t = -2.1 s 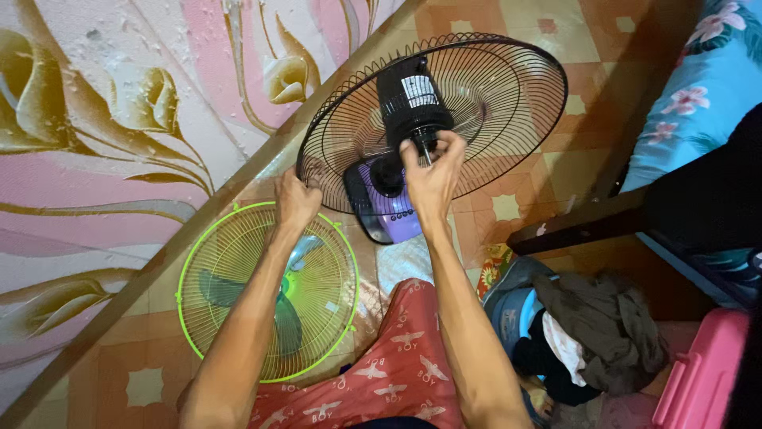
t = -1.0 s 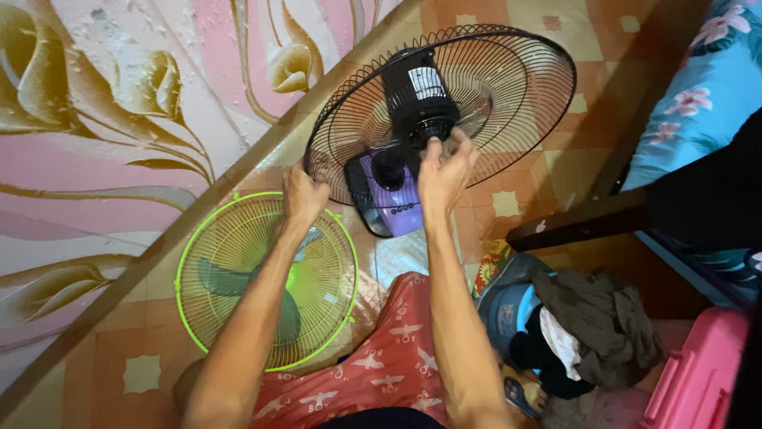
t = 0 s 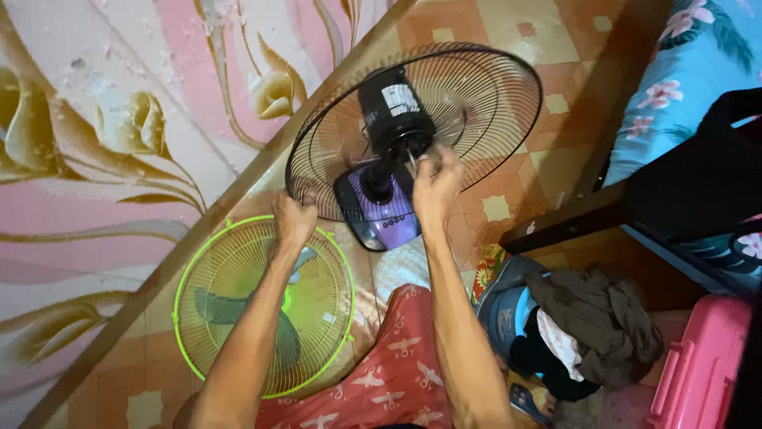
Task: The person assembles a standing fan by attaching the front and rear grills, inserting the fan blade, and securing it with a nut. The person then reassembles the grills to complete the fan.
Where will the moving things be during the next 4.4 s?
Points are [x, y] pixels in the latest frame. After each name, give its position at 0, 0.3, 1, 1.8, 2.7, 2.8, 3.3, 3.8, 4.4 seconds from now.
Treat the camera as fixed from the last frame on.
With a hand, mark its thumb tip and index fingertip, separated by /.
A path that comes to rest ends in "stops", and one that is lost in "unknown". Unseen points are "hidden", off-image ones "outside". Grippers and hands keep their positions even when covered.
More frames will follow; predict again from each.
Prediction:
black wire rear fan grill: [413, 133] [409, 129] [410, 132] [415, 134] [410, 135] [414, 138] [423, 197] [300, 278] [195, 317]
black plastic lock ring nut: [412, 145] [411, 142] [404, 148] [409, 150] [405, 157] [406, 164] [421, 236] [336, 315] [341, 340]
left hand: [310, 196]/[304, 192] [310, 192]/[303, 189] [312, 196]/[309, 194] [314, 197]/[307, 197] [309, 202]/[307, 201] [308, 202]/[305, 202] [303, 246]/[294, 246] [237, 364]/[224, 355] outside/[213, 421]
right hand: [419, 158]/[427, 144] [422, 158]/[425, 143] [401, 172]/[405, 150] [410, 157]/[419, 143] [403, 154]/[412, 156] [400, 157]/[414, 158] [412, 234]/[423, 221] [344, 303]/[344, 309] [322, 318]/[321, 317]

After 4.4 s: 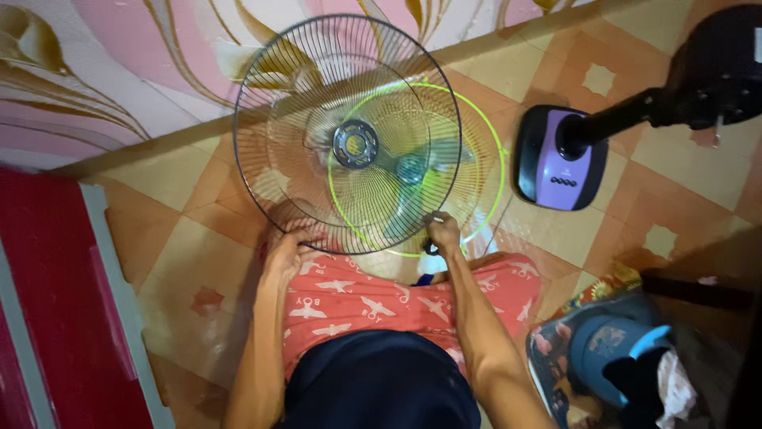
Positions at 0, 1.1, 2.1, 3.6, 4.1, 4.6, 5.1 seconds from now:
black wire rear fan grill: [352, 139] [362, 144] [422, 146] [412, 161] [415, 165] [413, 160] [409, 159]
black plastic lock ring nut: [432, 248] [441, 237] [443, 231] [490, 225] [382, 212] stops
translucent blue fan blade: [410, 169] [410, 169] [426, 141] [413, 161] stops
white blade cap nut: hidden hidden hidden [500, 191] [465, 189] stops
left hand: [309, 234]/[313, 224] [320, 232]/[326, 225] [355, 219]/[363, 212] [354, 224]/[359, 219] [361, 217]/[364, 213] [342, 209]/[337, 197] [336, 205]/[329, 193]
right hand: [432, 219]/[429, 218] [439, 210]/[438, 204] [442, 193]/[439, 191] [514, 185]/[499, 197] [473, 193]/[467, 192] [450, 205]/[443, 198] [434, 202]/[428, 200]

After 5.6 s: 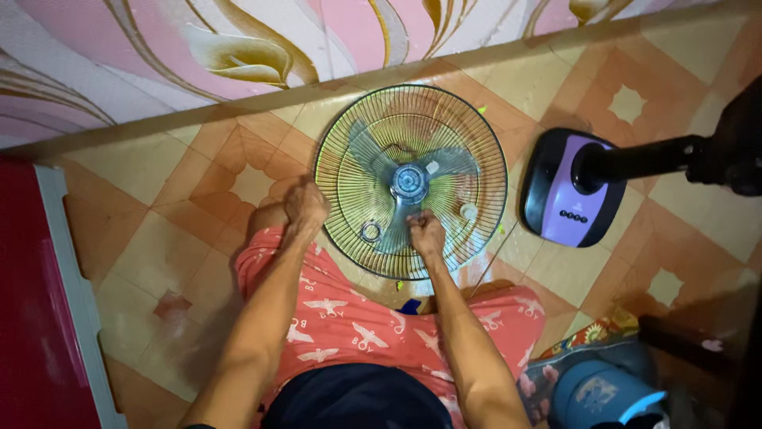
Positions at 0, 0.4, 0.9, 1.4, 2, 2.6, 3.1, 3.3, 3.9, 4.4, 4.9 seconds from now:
black wire rear fan grill: [410, 182] [410, 185] [397, 184] [361, 172] [346, 146] [367, 149] [386, 160] [396, 167] [399, 156] [400, 150] [373, 123]
black plastic lock ring nut: [370, 231] [370, 231] [378, 244] [423, 235] [441, 169] [459, 187] [461, 202] [471, 230] [466, 224] [454, 222] [463, 211]
translucent blue fan blade: [410, 182] [427, 177] [442, 179] [487, 186] [463, 175] [431, 185] stops
white blade cap nut: [469, 212] [469, 212] [459, 205] [428, 179] [439, 142] [457, 161] [476, 182] [480, 197] [473, 216] hidden hidden
left hand: [326, 199]/[317, 196] [324, 193]/[318, 194] [318, 185]/[321, 181] [272, 199]/[274, 187] [241, 200]/[246, 181] [260, 192]/[270, 175] [278, 192]/[297, 185] [289, 197]/[307, 183] [292, 191]/[306, 183] [294, 184]/[289, 156] [263, 168]/[250, 134]
right hand: [411, 219]/[416, 223] [433, 215]/[435, 216] [454, 220]/[445, 224] [488, 230]/[479, 230] [466, 220]/[464, 219] [488, 216]/[492, 206] [457, 217]/[463, 211] [472, 220]/[479, 215] [479, 223]/[489, 209] [464, 225]/[472, 215] [471, 216]/[480, 219]

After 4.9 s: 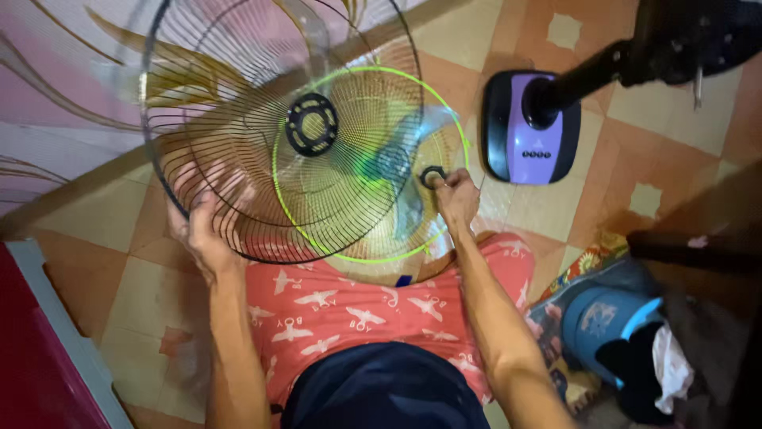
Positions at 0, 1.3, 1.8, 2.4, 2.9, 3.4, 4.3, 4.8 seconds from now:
black wire rear fan grill: [304, 122] [591, 134] [663, 95] [670, 63] outside [753, 46] [737, 47] [744, 48]
black plastic lock ring nut: [432, 178] [576, 304] [562, 240] [543, 204] [546, 199] [682, 109] [651, 108] [639, 105]
left hand: [208, 198]/[188, 169] [462, 85]/[474, 63] outside outside outside outside outside outside
right hand: [441, 180]/[451, 181] [606, 263]/[589, 262] [586, 210]/[570, 209] [561, 172]/[549, 177] [549, 190]/[552, 181] [704, 108]/[700, 99] [687, 100]/[677, 88] [674, 101]/[642, 95]

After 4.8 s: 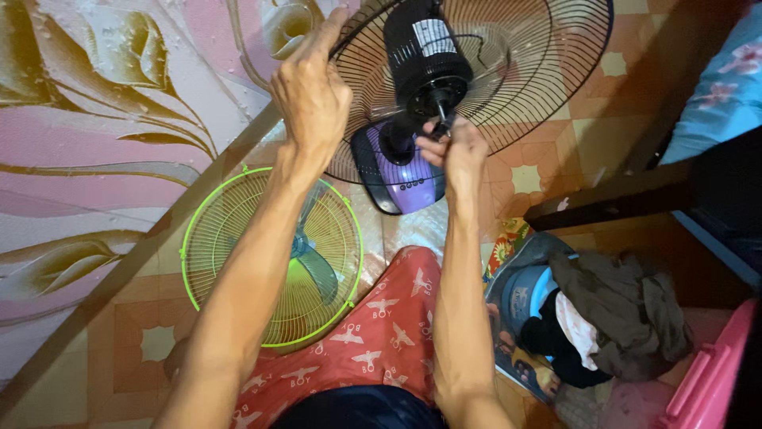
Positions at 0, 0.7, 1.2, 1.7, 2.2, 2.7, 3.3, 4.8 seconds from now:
black plastic lock ring nut: [443, 126] [449, 126] [441, 103] stops
left hand: [322, 66]/[338, 7] [326, 68]/[340, 11] [325, 70]/[338, 14] [326, 70]/[338, 13] [326, 72]/[338, 15] [325, 70]/[335, 14] [324, 73]/[335, 17] [321, 84]/[327, 25]
right hand: [462, 116]/[444, 116] [430, 116]/[458, 104] [431, 120]/[454, 97] [429, 120]/[452, 92] [432, 109]/[458, 95] [448, 95]/[441, 119] [495, 108]/[453, 115] [450, 92]/[450, 118]

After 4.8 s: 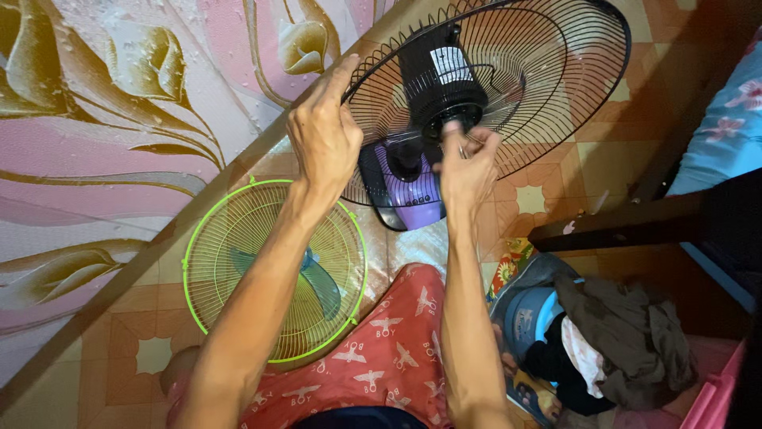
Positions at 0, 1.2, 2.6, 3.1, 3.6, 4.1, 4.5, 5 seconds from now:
black wire rear fan grill: [467, 107] [467, 109] [470, 110] [464, 109] [468, 111] [470, 128] stops
black plastic lock ring nut: [454, 123] [453, 117] [453, 120] [451, 119] [456, 119] [488, 101] hidden hidden
translucent blue fan blade: [304, 257] [304, 257] [304, 257] [304, 257] [304, 257] [304, 257] [308, 249] [255, 286]
left hand: [338, 106]/[348, 52] [336, 106]/[348, 54] [338, 112]/[350, 66] [334, 115]/[346, 68] [334, 114]/[343, 75] [292, 265]/[276, 244] [289, 322]/[282, 312] [304, 282]/[248, 272]
right hand: [462, 118]/[460, 141] [451, 117]/[471, 131] [461, 116]/[454, 145] [448, 119]/[464, 137] [480, 120]/[439, 141] [375, 251]/[366, 250] [348, 263]/[356, 250] [321, 291]/[313, 282]

